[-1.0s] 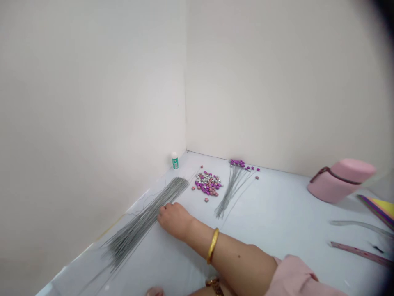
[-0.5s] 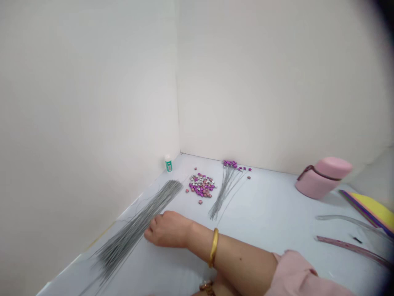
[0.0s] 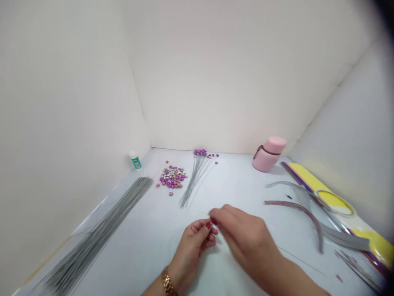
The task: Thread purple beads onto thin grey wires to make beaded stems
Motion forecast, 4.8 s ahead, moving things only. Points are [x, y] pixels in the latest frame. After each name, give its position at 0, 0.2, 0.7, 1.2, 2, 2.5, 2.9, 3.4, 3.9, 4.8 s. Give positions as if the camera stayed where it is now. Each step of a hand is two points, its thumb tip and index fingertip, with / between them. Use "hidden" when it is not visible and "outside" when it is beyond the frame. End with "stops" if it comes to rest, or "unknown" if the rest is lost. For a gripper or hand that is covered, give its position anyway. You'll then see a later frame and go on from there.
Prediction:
pinkish-purple flower bead: [212, 225] [215, 228] [221, 232] [222, 234] [226, 243] [225, 238] [224, 243] [216, 238] [210, 229] [197, 215]
thin grey wire: [271, 243] [278, 249] [288, 257] [292, 258] [288, 258] [290, 259] [296, 269] [298, 280] [283, 285] [237, 268]
left hand: [209, 227]/[214, 225] [213, 226]/[218, 227] [218, 233]/[221, 232] [220, 234]/[223, 234] [228, 245]/[228, 253] [222, 234]/[225, 236] [221, 241]/[220, 243] [214, 233]/[215, 236] [207, 225]/[212, 228] [193, 214]/[201, 216]
right hand: [215, 229]/[206, 228] [245, 239]/[236, 243] [236, 241]/[226, 248] [237, 245]/[227, 250] [232, 249]/[224, 260] [231, 246]/[222, 249] [230, 249]/[222, 256] [235, 245]/[228, 251] [222, 242]/[224, 249] [214, 233]/[215, 240]

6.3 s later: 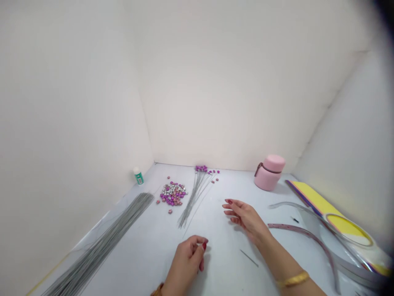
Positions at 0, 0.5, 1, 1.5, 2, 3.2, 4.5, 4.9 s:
short metal needle: [249, 258] [249, 258] [249, 258] [249, 258] [246, 258] hidden [260, 283] [258, 294]
pinkish-purple flower bead: [170, 211] [170, 211] [170, 211] [176, 210] [217, 254] [198, 252] stops
left hand: [206, 242]/[209, 244] [190, 224]/[197, 219] [189, 210]/[194, 205] [179, 213]/[180, 211] [219, 251]/[221, 250] [136, 232]/[137, 226] outside/[207, 295] [150, 283]/[149, 287]
right hand: [229, 202]/[226, 202] [244, 256]/[241, 251] [243, 258]/[243, 262] [249, 259]/[250, 269] [248, 255]/[250, 266] unknown

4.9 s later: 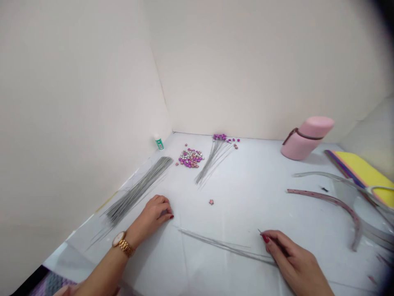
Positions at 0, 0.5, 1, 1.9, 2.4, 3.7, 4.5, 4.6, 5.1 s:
short metal needle: [263, 234] [270, 236] [242, 216] [239, 221] [239, 223] [239, 225] [245, 213] [245, 214] [247, 215]
pinkish-purple flower bead: [211, 201] [211, 201] [225, 210] [231, 218] [234, 221] [233, 226] [225, 214] [225, 214] [219, 208]
left hand: [173, 214]/[172, 216] [207, 225]/[210, 231] [223, 207]/[226, 207] [231, 213]/[234, 216] [234, 216]/[235, 221] [236, 222]/[235, 228] [226, 212]/[229, 214] [226, 212]/[228, 214] [219, 207]/[222, 206]
right hand: [266, 241]/[264, 238] [272, 239]/[267, 244] [244, 220]/[240, 226] [243, 225]/[235, 229] [244, 227]/[239, 235] [238, 225]/[229, 233] [248, 216]/[240, 218] [248, 214]/[240, 215] [228, 252]/[229, 255]

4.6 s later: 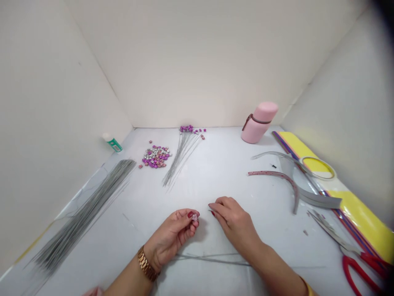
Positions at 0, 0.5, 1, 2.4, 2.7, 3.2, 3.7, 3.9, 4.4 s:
pinkish-purple flower bead: [195, 217] [188, 213] [188, 214] [197, 228] [196, 225] [195, 223] [199, 223] [198, 220] [188, 220]
thin grey wire: hidden hidden [251, 266] [261, 250] [264, 246] [267, 248] [266, 248] [264, 241] [258, 249]
left hand: [195, 215]/[198, 217] [188, 212]/[191, 210] [188, 212]/[191, 211] [197, 222]/[200, 225] [196, 220]/[199, 223] [195, 219]/[197, 221] [198, 220]/[199, 224] [198, 219]/[200, 221] [200, 217]/[203, 228]
right hand: [217, 210]/[210, 212] [201, 257]/[203, 260] [206, 244]/[205, 252] [223, 228]/[223, 230] [224, 233]/[219, 234] [224, 231]/[218, 232] [220, 230]/[213, 232] [216, 223]/[213, 228] [211, 221]/[206, 226]

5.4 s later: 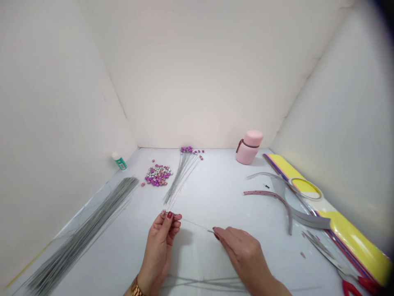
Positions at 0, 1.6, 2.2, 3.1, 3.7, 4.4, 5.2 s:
short metal needle: [213, 233] [213, 233] [213, 233] [213, 233] [213, 234] [211, 241] [211, 243]
pinkish-purple flower bead: [164, 214] [198, 158] stops
thin grey wire: [212, 230] [182, 186] stops
pinkish-purple flower bead: hidden hidden hidden [189, 217] [203, 230] [207, 237] [208, 241]
left hand: [174, 215]/[170, 214] [193, 203]/[197, 206] [164, 182]/[167, 176] [191, 216]/[193, 213] [202, 227]/[207, 228] [206, 231]/[208, 234] [209, 236]/[209, 243]

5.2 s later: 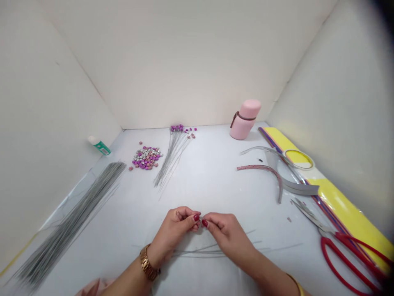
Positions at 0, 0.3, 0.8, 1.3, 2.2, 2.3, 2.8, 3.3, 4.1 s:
short metal needle: [203, 220] [204, 221] [203, 216] [207, 210] stops
pinkish-purple flower bead: [200, 219] [201, 220] [199, 214] [187, 204] [176, 197] [175, 196] [192, 209] [187, 205] [190, 207]
thin grey wire: hidden hidden hidden hidden [228, 219] [234, 218] [245, 231] [256, 229] [255, 226]
left hand: [200, 214]/[201, 220] [201, 215]/[202, 222] [198, 210]/[200, 213] [188, 203]/[191, 202] [175, 197]/[178, 195] [172, 195]/[176, 193] [189, 204]/[194, 205] [186, 204]/[189, 203] [188, 205]/[191, 205]
right hand: [207, 222]/[200, 231] [207, 221]/[201, 233] [209, 217]/[203, 223] [207, 220]/[204, 219] [220, 215]/[219, 222] [225, 211]/[224, 220] [207, 227]/[201, 232] [219, 218]/[205, 211] [216, 220]/[205, 216]

